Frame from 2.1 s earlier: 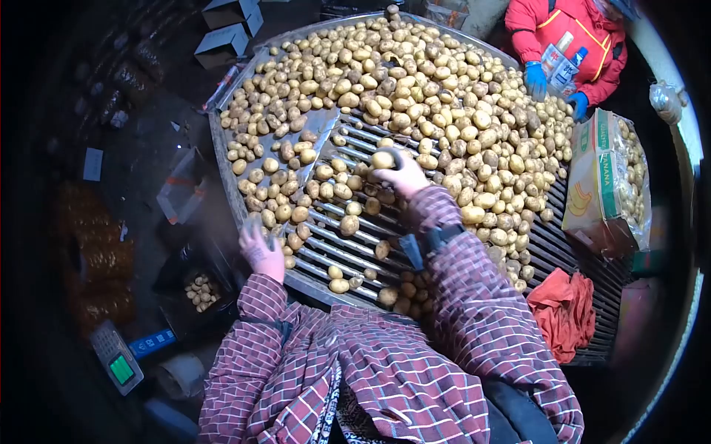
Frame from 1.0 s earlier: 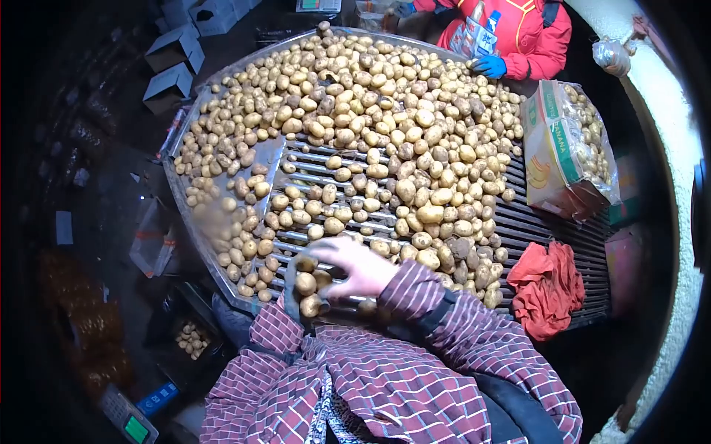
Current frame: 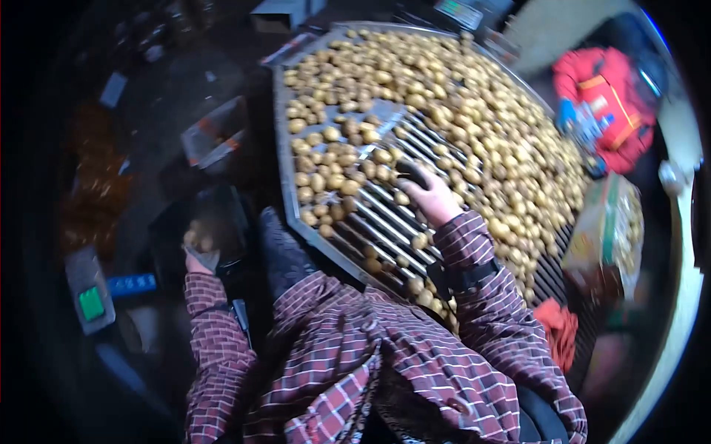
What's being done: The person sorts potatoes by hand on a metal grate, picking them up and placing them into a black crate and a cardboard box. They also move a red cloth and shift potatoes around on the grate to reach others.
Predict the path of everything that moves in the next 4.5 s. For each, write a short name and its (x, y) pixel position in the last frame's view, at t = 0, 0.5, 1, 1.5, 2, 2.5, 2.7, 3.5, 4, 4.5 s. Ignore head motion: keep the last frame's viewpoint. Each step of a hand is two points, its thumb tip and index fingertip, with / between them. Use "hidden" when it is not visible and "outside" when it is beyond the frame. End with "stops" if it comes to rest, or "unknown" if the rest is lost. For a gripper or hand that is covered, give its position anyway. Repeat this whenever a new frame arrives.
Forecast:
round tan potato: hidden hidden hidden (475, 251) (461, 211) hidden hidden hidden hidden hidden
oval tan potato: hidden hidden hidden hidden hidden (453, 241) (473, 230) hidden hidden hidden
left hand: (192, 231)/(201, 224) (428, 260)/(442, 236) (366, 252)/(370, 230) (355, 248)/(357, 229) (353, 240)/(354, 223) (368, 214)/(368, 189) (336, 210)/(336, 199) (347, 225)/(351, 211) (381, 256)/(398, 240) (394, 262)/(399, 263)
right hand: (399, 185)/(401, 165) (459, 287)/(485, 267) (432, 269)/(442, 251) (471, 253)/(472, 241) (453, 219)/(461, 205) (469, 230)/(453, 228) (486, 207)/(468, 203) (460, 296)/(466, 289) (440, 301)/(460, 278) (425, 286)/(438, 262)

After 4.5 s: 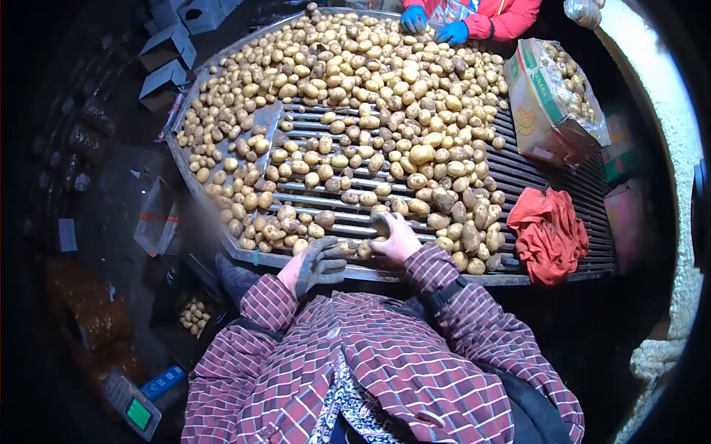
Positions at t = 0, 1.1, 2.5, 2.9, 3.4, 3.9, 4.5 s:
large yellow potato: hidden hidden hidden hidden (389, 221) (389, 221) (419, 224)
handful of yellow potatoes: hidden hidden hidden (401, 254) (401, 254) (356, 244) (365, 258)
left hand: (321, 241)/(335, 239) (272, 244)/(270, 231) (243, 243)/(238, 230) (285, 210)/(277, 195) (333, 244)/(332, 229) (346, 255)/(344, 228) (368, 270)/(364, 247)
right hand: (371, 246)/(372, 218) (364, 256)/(366, 235) (402, 204)/(400, 196) (434, 262)/(452, 248) (411, 249)/(419, 232) (427, 236)/(428, 226) (414, 241)/(419, 210)

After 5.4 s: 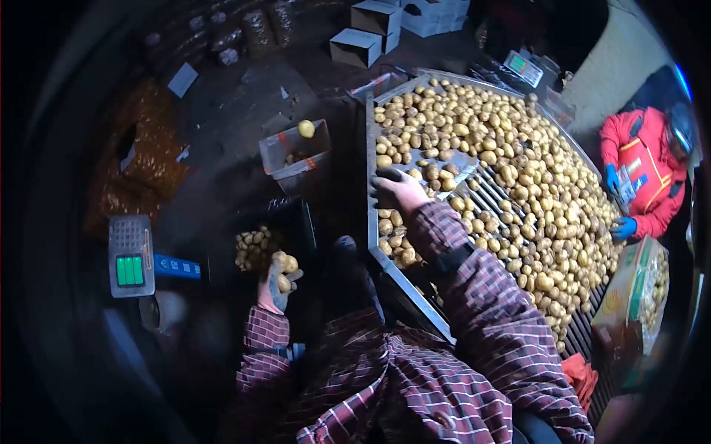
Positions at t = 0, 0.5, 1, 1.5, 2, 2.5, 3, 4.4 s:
large brown potato: (475, 333) (475, 333) (441, 289) (288, 239) hidden hidden hidden hidden
left hand: (274, 257)/(283, 253) (345, 240)/(349, 232) (427, 274)/(448, 285) (277, 239)/(285, 232) (338, 253)/(340, 243) (250, 248)/(245, 248) (263, 243)/(255, 237) (385, 207)/(387, 190)
right hand: (373, 178)/(372, 175) (498, 318)/(501, 314) (448, 306)/(457, 276) (475, 297)/(476, 285) (547, 288)/(560, 280) (560, 292)/(569, 284) unknown

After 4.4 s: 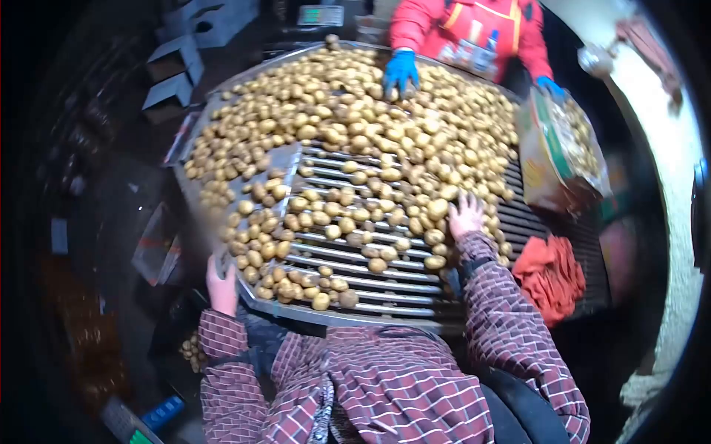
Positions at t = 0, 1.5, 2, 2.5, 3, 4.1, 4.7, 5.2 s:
pair of golden potatoes: hidden (326, 292) (361, 290) (192, 334) hidden hidden hidden hidden
left hand: (232, 264)/(224, 248) (331, 275)/(338, 279) (363, 299)/(365, 278) (179, 332)/(184, 318) (174, 340)/(175, 333) (386, 311)/(376, 278) (357, 272)/(348, 261) (354, 267)/(360, 257)
right hand: (450, 207)/(461, 193) (405, 289)/(397, 270) (397, 284)/(383, 277) (333, 247)/(327, 242) (419, 222)/(411, 213) (397, 283)/(384, 292) (381, 284)/(381, 274) (397, 287)/(390, 273)

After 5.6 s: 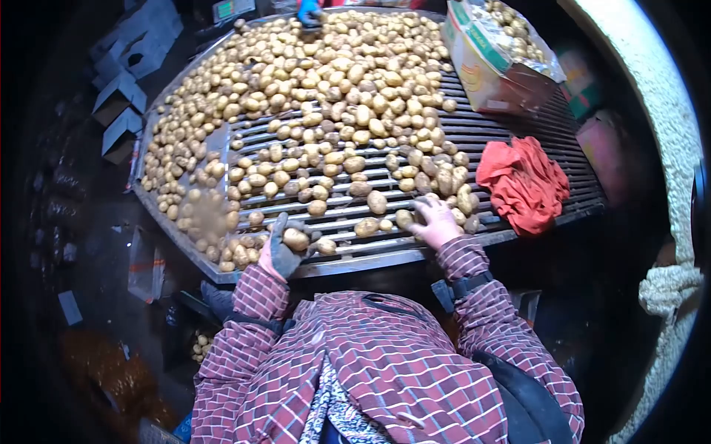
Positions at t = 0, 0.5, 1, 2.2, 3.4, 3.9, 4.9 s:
pale oval potato: (295, 239) (327, 264) hidden hidden hidden hidden hidden
oblong tan potato: (367, 226) (367, 226) (320, 239) (308, 258) hidden hidden hidden
dirty brown potato: (404, 219) (382, 219) (366, 226) hidden hidden hidden hidden
small yellow potatoes: hidden hidden hidden hidden (369, 224) (350, 230) (183, 339)
yellow potato: hidden hidden hidden hidden (404, 182) (414, 206) hidden
left hand: (280, 215)/(298, 227) (335, 249)/(341, 221) (322, 255)/(318, 220) (314, 228)/(328, 235) (357, 251)/(372, 223) (350, 240)/(359, 224) (181, 362)/(180, 351)
right hand: (410, 227)/(413, 205) (398, 210)/(383, 205) (386, 226)/(388, 201) (495, 308)/(487, 305) (404, 202)/(394, 179) (420, 199)/(423, 201) (176, 277)/(178, 273)

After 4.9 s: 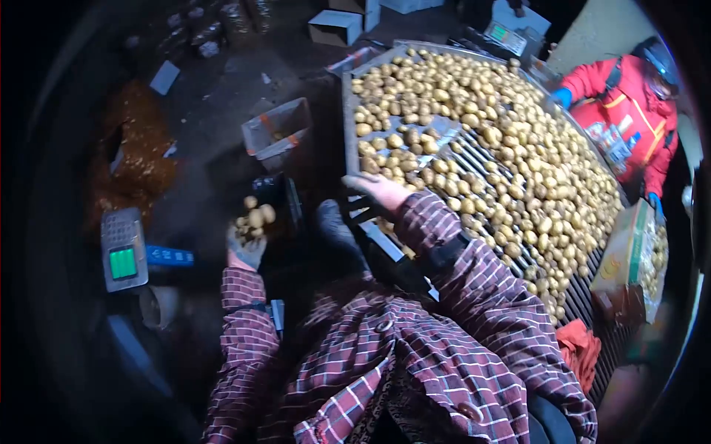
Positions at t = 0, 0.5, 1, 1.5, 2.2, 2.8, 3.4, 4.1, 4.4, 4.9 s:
handful of tan potatoes: hidden hidden hidden (481, 255) (457, 271) (454, 267) (465, 256) (423, 225) (312, 205) hidden
pair of yellow potatoes: hidden hidden hidden hidden hidden hidden (537, 241) (547, 242) (455, 187) hidden
left hand: (234, 225)/(244, 218) (410, 245)/(404, 235) (414, 241)/(413, 230) (494, 243)/(488, 244) (467, 260)/(467, 276) (465, 248)/(465, 261) (474, 244)/(471, 258) (424, 213)/(431, 218) (297, 190)/(316, 189) (266, 208)/(271, 205)
right hand: (349, 182)/(342, 178) (517, 292)/(529, 280) (505, 256)/(519, 242) (520, 265)/(521, 255) (501, 228)/(510, 225) (483, 252)/(478, 252) (535, 243)/(541, 234) (551, 231)/(541, 230) (464, 171)/(453, 171) (513, 181)/(517, 177)

